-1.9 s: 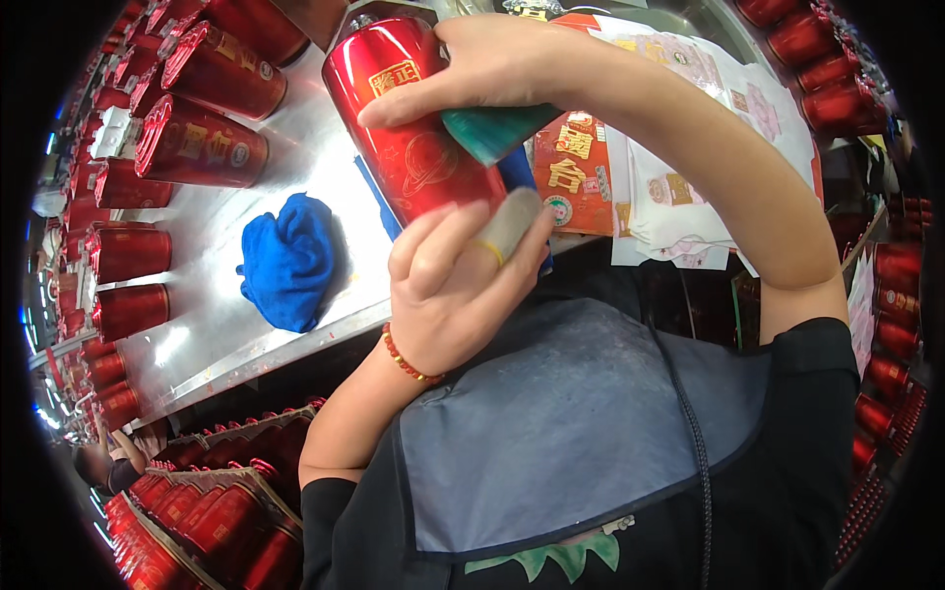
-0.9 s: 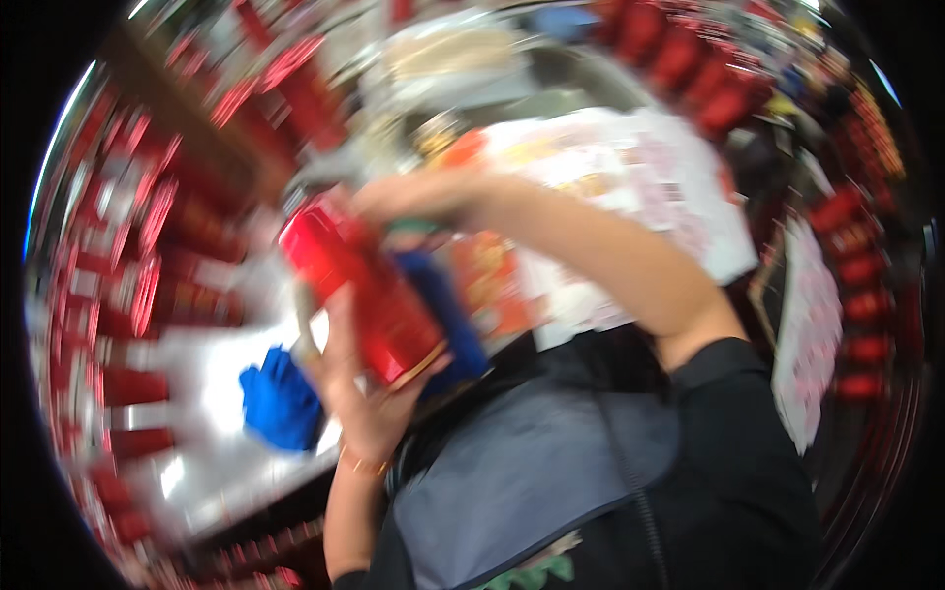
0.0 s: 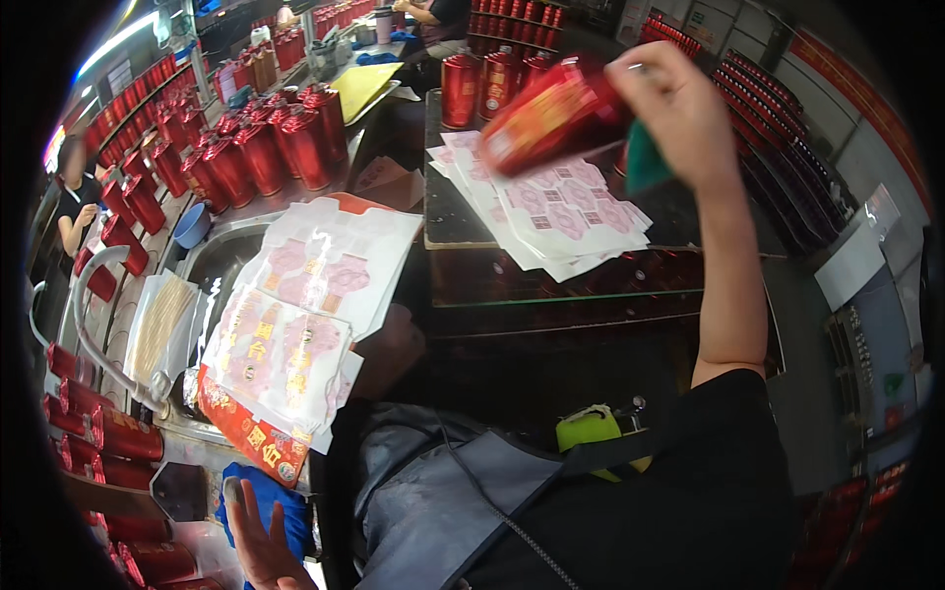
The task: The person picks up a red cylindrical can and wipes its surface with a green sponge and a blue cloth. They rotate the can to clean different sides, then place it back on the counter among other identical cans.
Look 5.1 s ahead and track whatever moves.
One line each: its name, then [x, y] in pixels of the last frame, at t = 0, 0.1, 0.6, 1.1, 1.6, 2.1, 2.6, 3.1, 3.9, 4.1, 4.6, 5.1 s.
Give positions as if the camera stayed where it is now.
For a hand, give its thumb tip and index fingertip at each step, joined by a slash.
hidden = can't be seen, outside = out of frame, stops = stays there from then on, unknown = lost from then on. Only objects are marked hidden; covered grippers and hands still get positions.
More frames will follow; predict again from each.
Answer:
red bottle with gold decals: [558, 115] [661, 113] [682, 180] hidden hidden hidden hidden hidden hidden hidden hidden hidden
red metallic bottle: hidden hidden hidden [68, 431] [68, 431] [86, 324] [48, 373] [260, 497] [237, 508] [238, 506] [209, 513] [209, 513]
green squeegee: [645, 156] [704, 121] [701, 163] [565, 4] [132, 176] [113, 242] [131, 149] [217, 400] [210, 354] [228, 338] [205, 326] [202, 332]
clear decal with gold characters: hidden hidden hidden [185, 406] [185, 406] [185, 406] [185, 406] [185, 406] [185, 406] [208, 386] [186, 365] [164, 437]
left hand: outside/[226, 501] [294, 587]/[242, 493] [274, 522]/[255, 474] [261, 555]/[237, 517] [258, 587]/[246, 571] [258, 562]/[252, 550] [216, 527]/[193, 499] [214, 506]/[190, 483] [210, 521]/[199, 508] [212, 522]/[202, 513] [204, 540]/[171, 532] [180, 414]/[151, 399]
right hand: [606, 76]/[613, 68] [692, 69]/[706, 72] [701, 126]/[712, 132] outside [103, 197]/[103, 183] [99, 273]/[99, 255] [94, 158]/[97, 141] [181, 441]/[181, 441] [188, 391]/[197, 381] [211, 369]/[220, 346] [182, 348]/[189, 344] [175, 388]/[189, 384]

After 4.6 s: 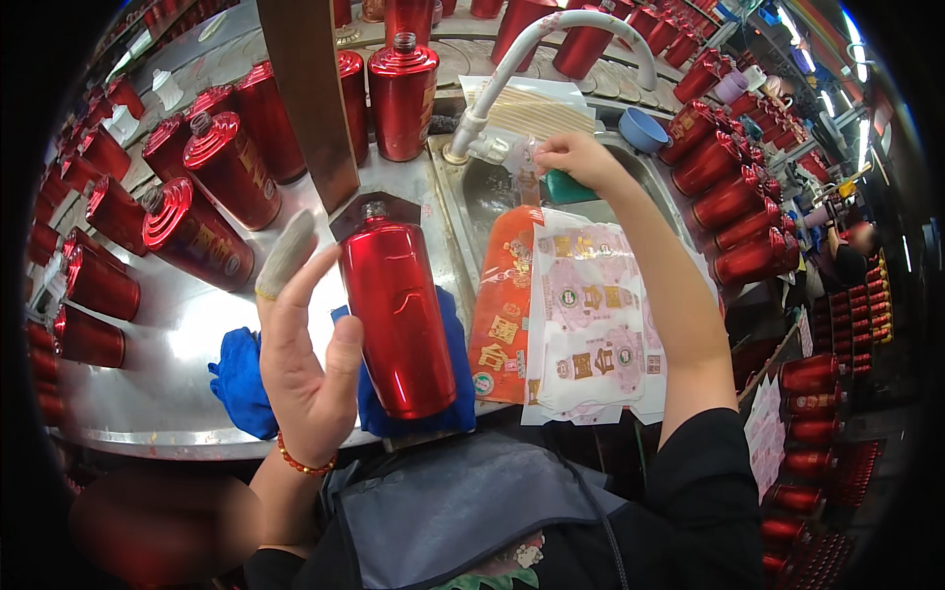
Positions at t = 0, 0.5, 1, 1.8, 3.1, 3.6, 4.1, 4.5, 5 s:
green squeegee: [569, 187] [671, 298] [607, 316] [626, 306] [469, 299] [465, 296] [459, 291] [501, 309] [485, 321]
clear decal with gold characters: [529, 180] [565, 299] [523, 321] [501, 299] [414, 320] [413, 318] [411, 312] stops
left hand: [352, 320]/[327, 250] [568, 283]/[565, 216] [514, 310]/[501, 282] [429, 320]/[432, 320] [416, 365]/[355, 287] [409, 360]/[359, 288] [407, 360]/[359, 290] [339, 278]/[334, 242] [375, 248]/[366, 220]
right hand: [534, 160]/[538, 166] [584, 251]/[580, 259] [507, 276]/[516, 309] [563, 252]/[555, 246] [395, 272]/[384, 261] [389, 266]/[382, 255] [392, 242]/[366, 198] [422, 246]/[429, 204] [407, 267]/[415, 214]

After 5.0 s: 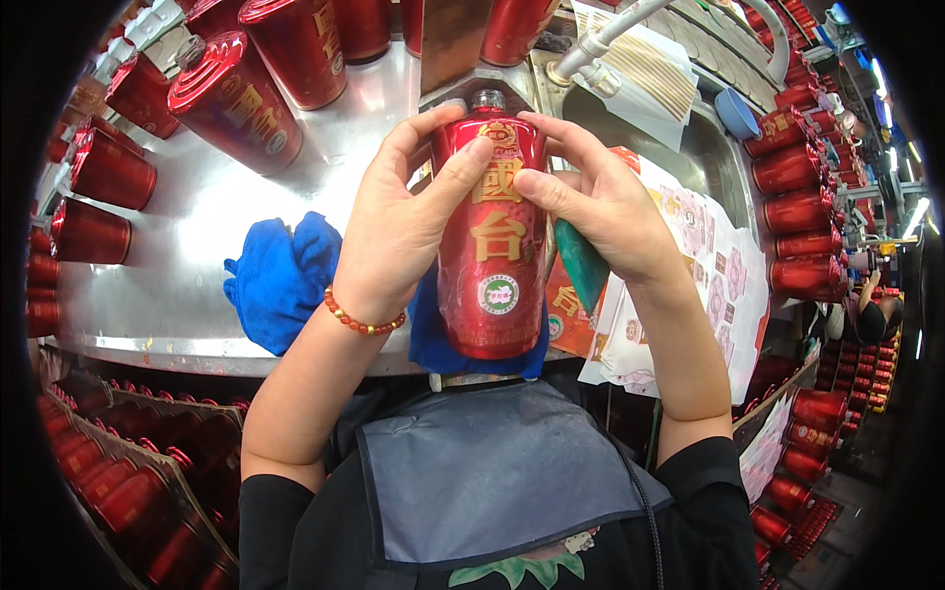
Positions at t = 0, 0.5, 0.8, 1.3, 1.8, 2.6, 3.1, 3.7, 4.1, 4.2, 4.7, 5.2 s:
green squeegee: [582, 261] [584, 254] [583, 254] [587, 247] [585, 251] [584, 257] [583, 258] [585, 241] [606, 152] [595, 117] [539, 104] [538, 122]
left hand: [483, 145]/[464, 115] [444, 127]/[467, 113] [471, 139]/[464, 113] [456, 127]/[467, 111] [482, 132]/[473, 105] [492, 173]/[465, 106] [491, 173]/[466, 107] [480, 148]/[470, 108] [507, 171]/[471, 114] [512, 176]/[472, 115] stops
right hand: [515, 177]/[519, 123] [516, 168]/[515, 125] [514, 167]/[514, 124] [516, 162]/[515, 126] [510, 174]/[511, 129] [510, 186]/[514, 128] [509, 189]/[513, 127] [510, 162]/[509, 125] [588, 78]/[554, 94] [589, 75]/[563, 68] [528, 111]/[512, 78] [529, 139]/[515, 109]

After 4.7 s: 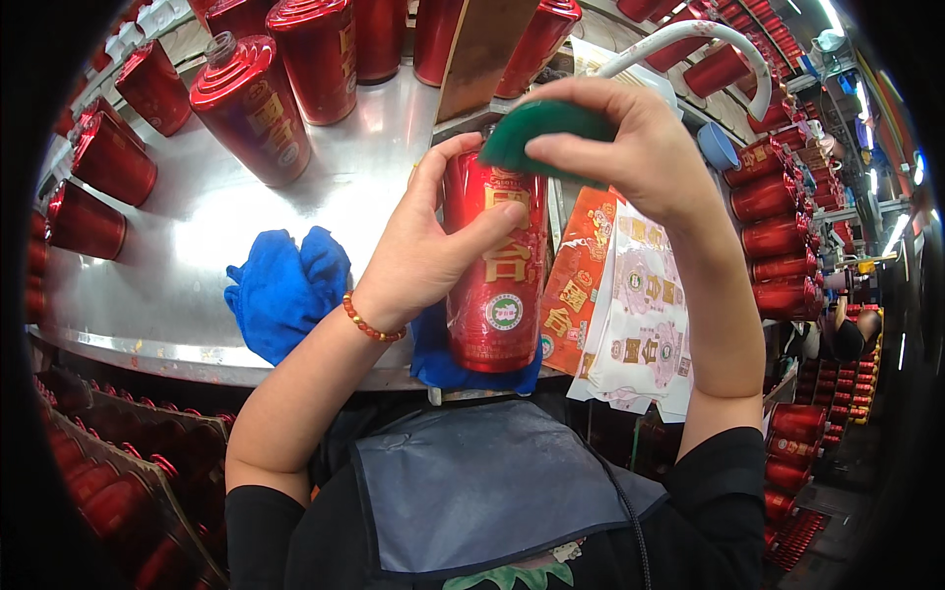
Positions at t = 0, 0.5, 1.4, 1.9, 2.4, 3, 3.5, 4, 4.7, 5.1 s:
green squeegee: [546, 140] [544, 156] [590, 148] [568, 258] [576, 267] [579, 321] [565, 359] [541, 307] [501, 406] [546, 336]
clear decal with gold characters: [505, 251] [506, 251] [503, 249] [489, 246] [485, 239] [492, 236] [496, 234] [489, 234] [536, 245] [540, 245]
left hand: [520, 208]/[481, 147] [519, 211]/[481, 145] [516, 208]/[476, 145] [506, 198]/[469, 139] [500, 191]/[467, 135] [422, 261]/[435, 220] [447, 278]/[440, 225] [485, 371]/[429, 211] [490, 343]/[465, 235] [489, 335]/[468, 242]
right hand: [538, 146]/[523, 113] [536, 171]/[523, 142] [574, 151]/[571, 128] [573, 249]/[573, 239] [574, 260]/[565, 249] [593, 260]/[563, 293] [520, 307]/[544, 320] [563, 320]/[562, 289] [535, 410]/[508, 388] [548, 373]/[522, 352]

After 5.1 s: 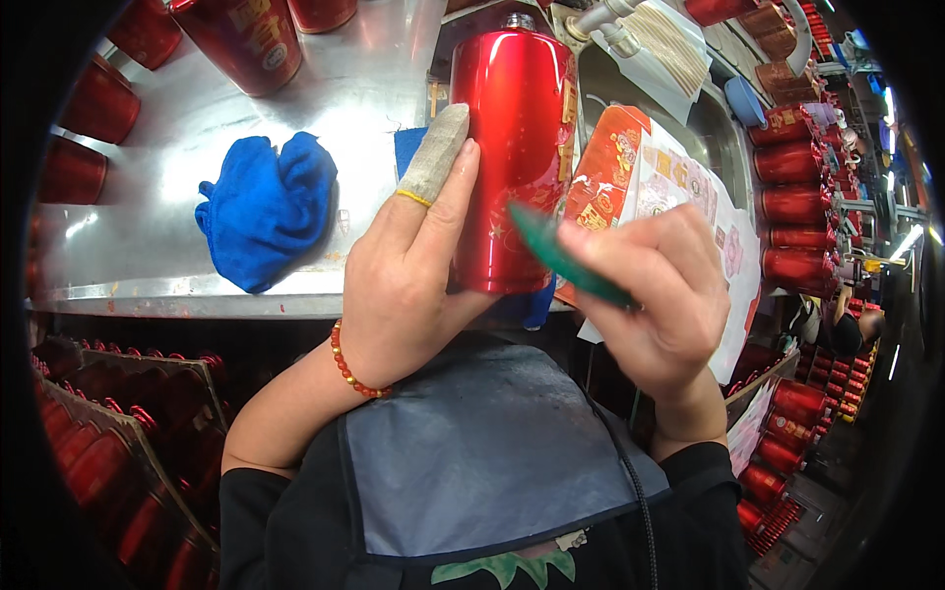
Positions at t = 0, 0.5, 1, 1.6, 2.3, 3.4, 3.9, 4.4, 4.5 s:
red metallic bottle: [511, 159] [507, 158] [491, 156] [487, 158] [506, 159] [510, 158] [512, 153] [503, 161] [504, 162]
green squeegee: [565, 255] [534, 228] [569, 236] [571, 224] [564, 287] [566, 242] [516, 294] [591, 134] [575, 153]
clear decal with gold characters: [563, 150] [555, 146] [505, 144] [474, 137] [507, 138] [556, 147] [554, 145] [531, 157] [531, 158]
left hand: [495, 256]/[477, 136] [494, 265]/[459, 136] [471, 272]/[429, 136] [469, 272]/[451, 146] [477, 271]/[456, 139] [494, 271]/[462, 131] [495, 269]/[453, 129] [487, 283]/[444, 135] [491, 293]/[443, 135]
right hand: [564, 304]/[538, 270] [564, 286]/[534, 251] [576, 246]/[579, 218] [595, 216]/[598, 179] [591, 290]/[573, 272] [571, 293]/[543, 248] [578, 277]/[546, 245] [588, 145]/[591, 107] [578, 174]/[572, 133]

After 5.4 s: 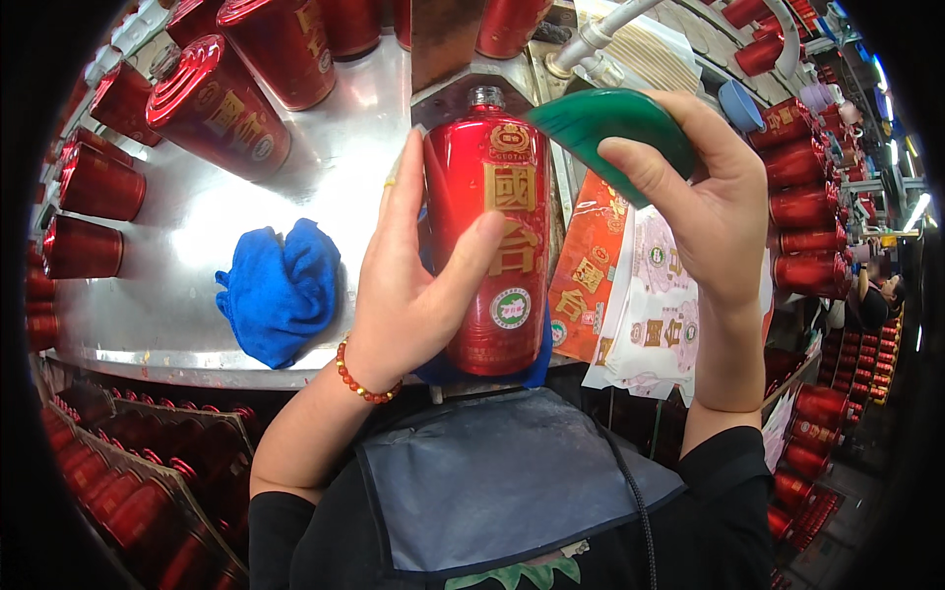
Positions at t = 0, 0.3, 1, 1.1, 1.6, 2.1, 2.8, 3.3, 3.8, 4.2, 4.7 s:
green squeegee: [613, 136] [623, 162] [613, 179] [612, 178] [553, 204] [547, 170] [575, 210] [511, 355] [644, 239] [708, 274] [705, 254]
clear decal with gold characters: [511, 233] [505, 235] [507, 231] [508, 231] [512, 233] [510, 231] [498, 234] [488, 197] stops
crumpled blue cloth: [279, 292] [279, 292] [279, 292] [279, 292] [279, 292] [279, 292] [279, 292] [279, 292] [341, 231] [497, 313] [478, 316]
left hand: [489, 222]/[421, 140] [479, 189]/[426, 124] [482, 171]/[431, 116] [477, 169]/[431, 115] [448, 190]/[424, 116] [522, 370]/[424, 202] [514, 374]/[409, 198] [373, 344]/[327, 250] [378, 256]/[358, 195] [545, 377]/[565, 355] [507, 371]/[509, 351]
right hand: [607, 150]/[609, 103] [623, 165]/[628, 128] [608, 192]/[618, 160] [604, 192]/[615, 159] [576, 217]/[551, 180] [571, 187]/[550, 144] [564, 238]/[562, 209] [544, 357]/[528, 352] [633, 246]/[646, 223] [693, 283]/[712, 265] [687, 265]/[706, 244]

